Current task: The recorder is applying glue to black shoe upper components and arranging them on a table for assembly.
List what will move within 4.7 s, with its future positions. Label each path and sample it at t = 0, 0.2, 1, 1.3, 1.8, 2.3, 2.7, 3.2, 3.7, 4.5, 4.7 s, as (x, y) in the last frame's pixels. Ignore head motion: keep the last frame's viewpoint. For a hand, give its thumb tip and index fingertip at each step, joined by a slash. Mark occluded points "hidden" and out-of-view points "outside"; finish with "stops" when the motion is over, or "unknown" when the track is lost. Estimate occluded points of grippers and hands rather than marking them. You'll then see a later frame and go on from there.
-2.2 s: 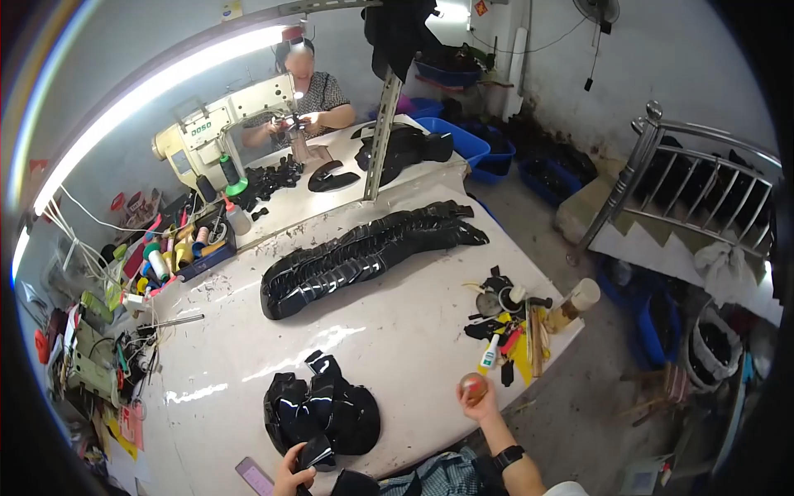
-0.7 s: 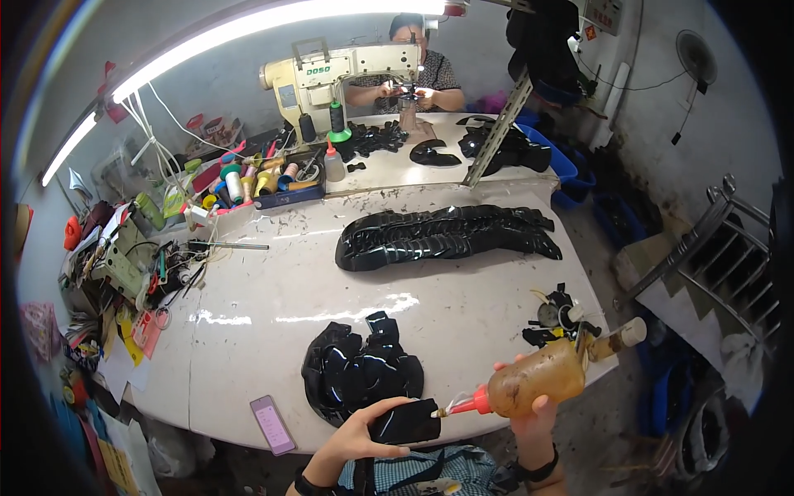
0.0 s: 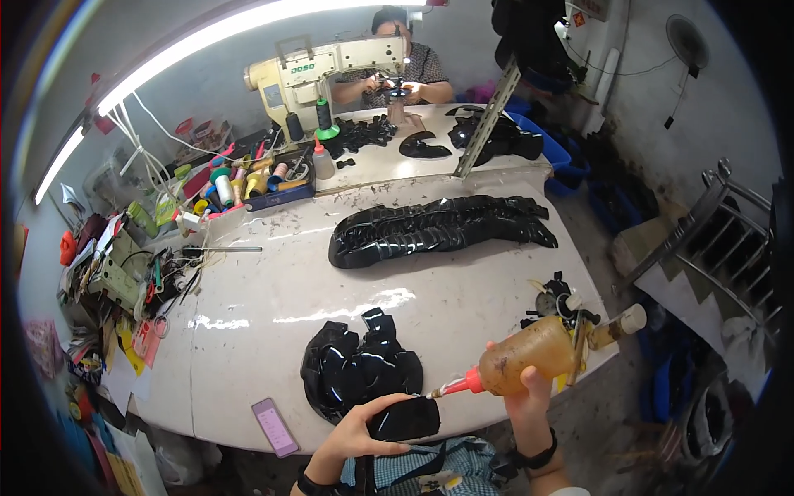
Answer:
amber glue bottle with red nozzle: (521, 360) (517, 355) (525, 379) (520, 387) (532, 366) (561, 374) (546, 383) (527, 389) (523, 394) (531, 402) (532, 404)
glossy black curved shoe upper: (402, 420) (401, 417) (400, 417) (400, 418) (399, 418) (364, 390) (376, 392) (376, 391) (377, 389) (377, 389) (385, 385)
right hand: (531, 370)/(526, 332) (524, 366)/(520, 330) (530, 394)/(528, 351) (526, 405)/(522, 360) (538, 384)/(536, 339) (605, 370)/(568, 347) (578, 393)/(546, 352) (537, 405)/(529, 364) (530, 415)/(526, 365) (541, 418)/(537, 375) (543, 420)/(539, 378)

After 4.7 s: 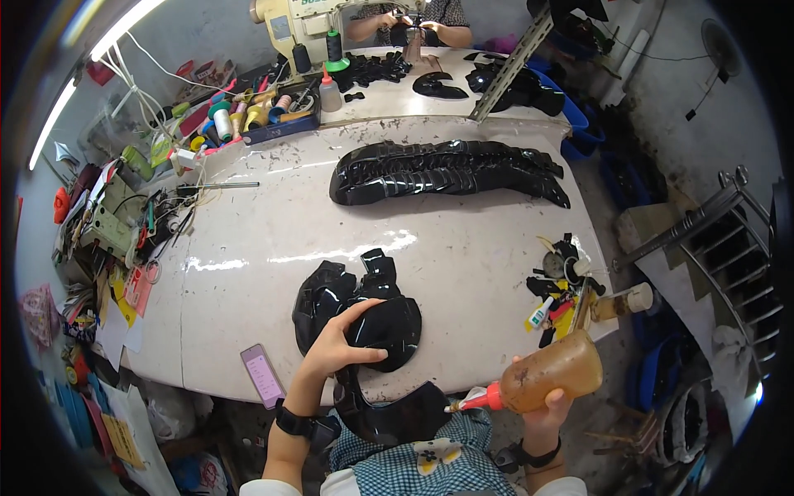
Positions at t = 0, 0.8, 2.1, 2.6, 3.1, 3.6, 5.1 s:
amber glue bottle with red nozzle: (546, 374) (564, 379) (561, 358) (546, 337) (548, 323) (534, 322) (539, 341)
glossy black curved shoe upper: (385, 337) (416, 322) (466, 333) stops
glossy black curved shoe upper: hidden hidden hidden (297, 341) (342, 350) (396, 376) (396, 374)
right hand: (558, 395)/(555, 345) (583, 381)/(569, 359) (584, 348)/(564, 339) (569, 326)/(544, 320) (584, 320)/(555, 298) (555, 338)/(540, 292) (546, 366)/(546, 309)

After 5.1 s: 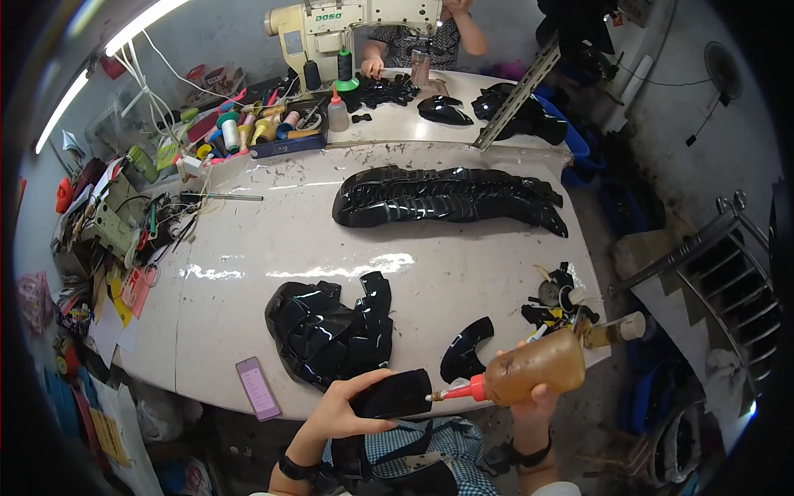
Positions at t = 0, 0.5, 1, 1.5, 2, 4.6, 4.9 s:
amber glue bottle with red nozzle: (531, 370) (529, 383) (542, 383) (527, 388) (536, 395) (559, 379) (553, 379)
glossy black curved shoe upper: (392, 396) (390, 394) (372, 361) (373, 364) (367, 360) (460, 359) (460, 359)
glossy black curved shoe upper: hidden hidden hidden hidden hidden (290, 326) (317, 337)
left hand: (393, 425)/(395, 377) (389, 426)/(393, 376) (374, 388)/(371, 338) (377, 391)/(374, 340) (373, 387)/(367, 335) (295, 344)/(272, 322) (329, 356)/(309, 319)
right hand: (537, 394)/(539, 339) (531, 411)/(531, 353) (561, 401)/(549, 351) (532, 409)/(533, 354) (543, 420)/(544, 360) (589, 377)/(569, 360) (581, 375)/(560, 356)

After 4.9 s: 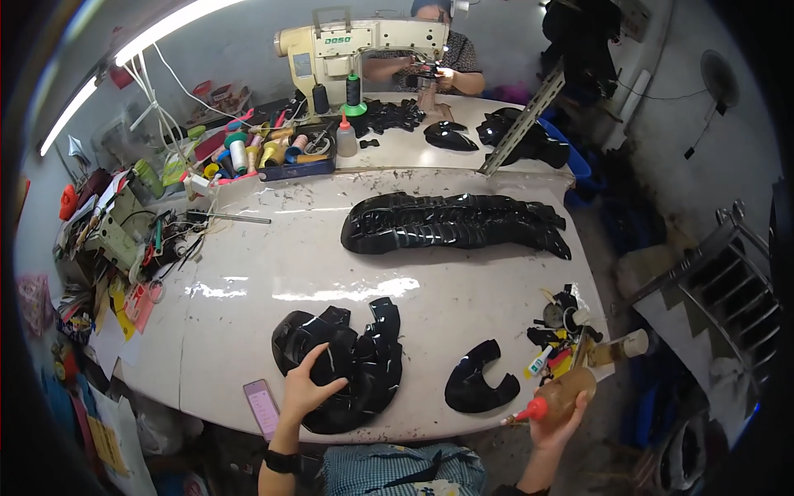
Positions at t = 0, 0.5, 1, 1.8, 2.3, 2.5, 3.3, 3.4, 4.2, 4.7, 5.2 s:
amber glue bottle with red nozzle: (560, 398) (558, 381) (552, 383) (555, 397) (546, 416) (569, 392) (545, 417) (545, 416) (554, 426) (552, 431) (597, 407)
glossy black curved shoe upper: (330, 362) (396, 409) (425, 426) (427, 428) (425, 429) (414, 423) (402, 399) (401, 395) (396, 386) (422, 387) (437, 388)
left hand: (342, 380)/(322, 344) (391, 435)/(395, 386) (417, 453)/(424, 402) (416, 456)/(424, 404) (413, 457)/(421, 403) (403, 449)/(410, 395) unknown
right hand: (586, 394)/(566, 376) (587, 385)/(568, 358) (568, 399)/(564, 352) (568, 417)/(565, 366) (559, 438)/(555, 382) (576, 410)/(580, 368) (558, 442)/(552, 382) (556, 442)/(552, 381) (564, 449)/(566, 391) (565, 446)/(560, 396) (617, 405)/(604, 391)

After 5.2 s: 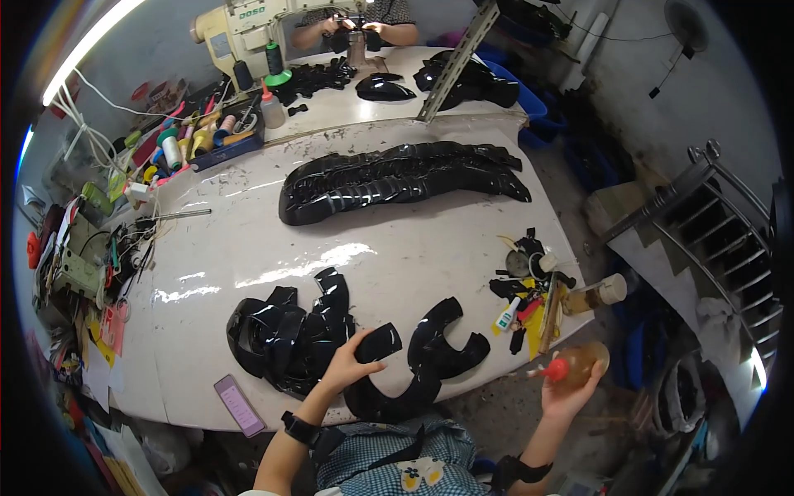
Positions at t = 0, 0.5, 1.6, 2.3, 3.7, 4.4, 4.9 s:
amber glue bottle with red nozzle: (574, 367) (574, 391) (529, 348) (529, 365) (504, 354) (512, 372) (510, 394)
glossy black curved shoe upper: (381, 366) (434, 348) (424, 349) stops
glossy black curved shoe upper: hidden hidden (259, 338) (236, 332) (365, 414) stops
left hand: (385, 365)/(376, 331) (438, 332)/(421, 309) (301, 366)/(276, 341) (227, 337)/(227, 320) (376, 444)/(369, 389) stops
right hand: (597, 365)/(581, 349) (599, 387)/(580, 376) (552, 339)/(528, 329) (557, 354)/(531, 340) (517, 379)/(516, 313) (530, 402)/(522, 330) (525, 423)/(516, 353)

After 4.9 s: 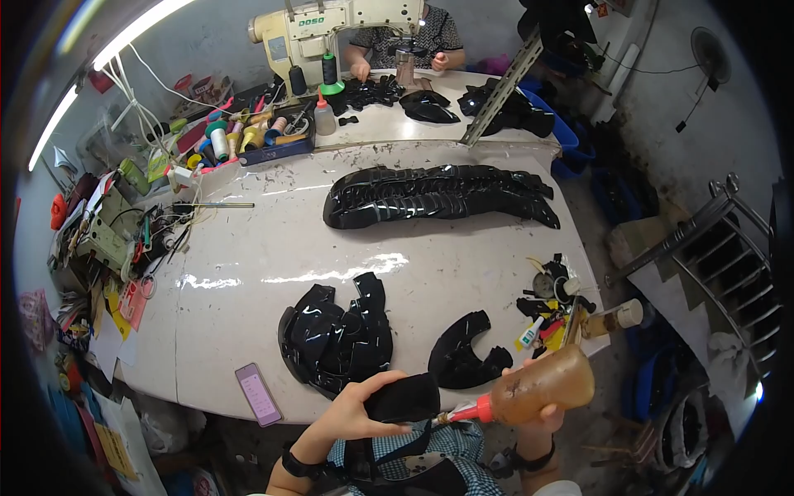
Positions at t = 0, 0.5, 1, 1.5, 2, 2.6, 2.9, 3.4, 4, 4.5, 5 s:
amber glue bottle with red nozzle: (538, 387) (553, 369) (531, 382) (535, 389) (542, 395) (528, 371) (602, 363) (606, 400) (586, 374) (558, 356) (562, 358)
glossy black curved shoe upper: (402, 401) (376, 373) (371, 366) (366, 359) (362, 358) (378, 359) (405, 368) (456, 359) stops
glossy black curved shoe upper: hidden hidden hidden hidden hidden hidden hidden hidden (339, 333) (316, 343) (305, 324)
left hand: (409, 430)/(408, 379) (386, 400)/(380, 347) unknown
right hand: (552, 413)/(546, 351) (586, 377)/(564, 338) (549, 401)/(533, 346) (546, 413)/(544, 351) (557, 417)/(549, 360) (534, 384)/(541, 345) (625, 373)/(612, 346) (626, 405)/(616, 386) (610, 375)/(593, 357) (587, 357)/(568, 335) (587, 362)/(570, 339)

